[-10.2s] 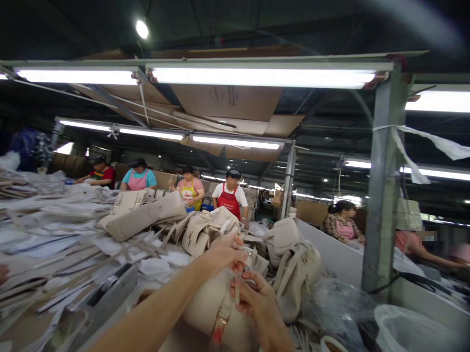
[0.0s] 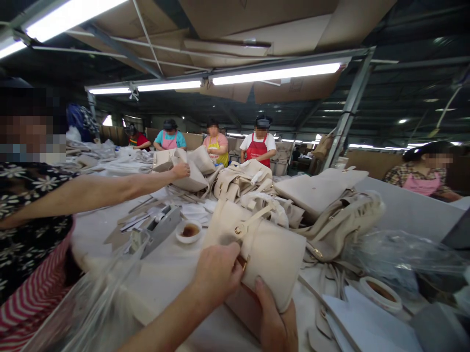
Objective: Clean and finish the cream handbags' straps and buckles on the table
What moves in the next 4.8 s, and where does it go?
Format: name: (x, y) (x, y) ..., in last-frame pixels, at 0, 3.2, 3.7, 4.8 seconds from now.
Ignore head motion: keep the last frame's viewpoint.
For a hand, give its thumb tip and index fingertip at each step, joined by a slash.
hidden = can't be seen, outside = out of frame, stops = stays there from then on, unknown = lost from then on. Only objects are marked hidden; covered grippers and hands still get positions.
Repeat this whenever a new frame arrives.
cream handbag with gold buckle: (252, 262) (233, 250) (245, 240) (232, 247)
left hand: (233, 262)/(237, 267) (233, 203)/(246, 192) (218, 250)/(242, 241) (255, 217)/(251, 229)
right hand: (259, 278)/(262, 275) (260, 192)/(266, 198) (288, 239)/(295, 218) outside

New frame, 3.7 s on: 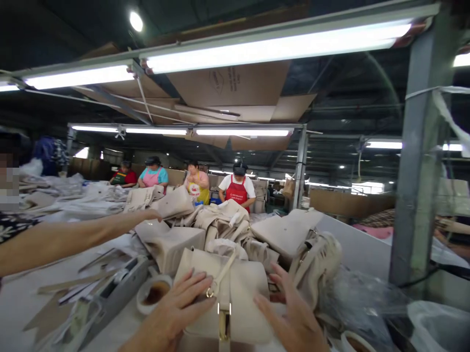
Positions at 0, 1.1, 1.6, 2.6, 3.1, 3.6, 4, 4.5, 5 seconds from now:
cream handbag with gold buckle: (222, 298) (207, 311) (208, 310) (208, 309) (208, 309) (208, 309) (207, 310) (208, 309) (204, 312)
left hand: (188, 319)/(215, 302) (226, 272)/(224, 286) (223, 273)/(225, 288) (225, 270)/(226, 282) (225, 271)/(226, 282) (226, 272)/(226, 281) (224, 270)/(226, 278) (229, 321)/(242, 318) outside
right hand: (260, 295)/(267, 268) outside (345, 341)/(349, 339) outside outside outside outside outside outside

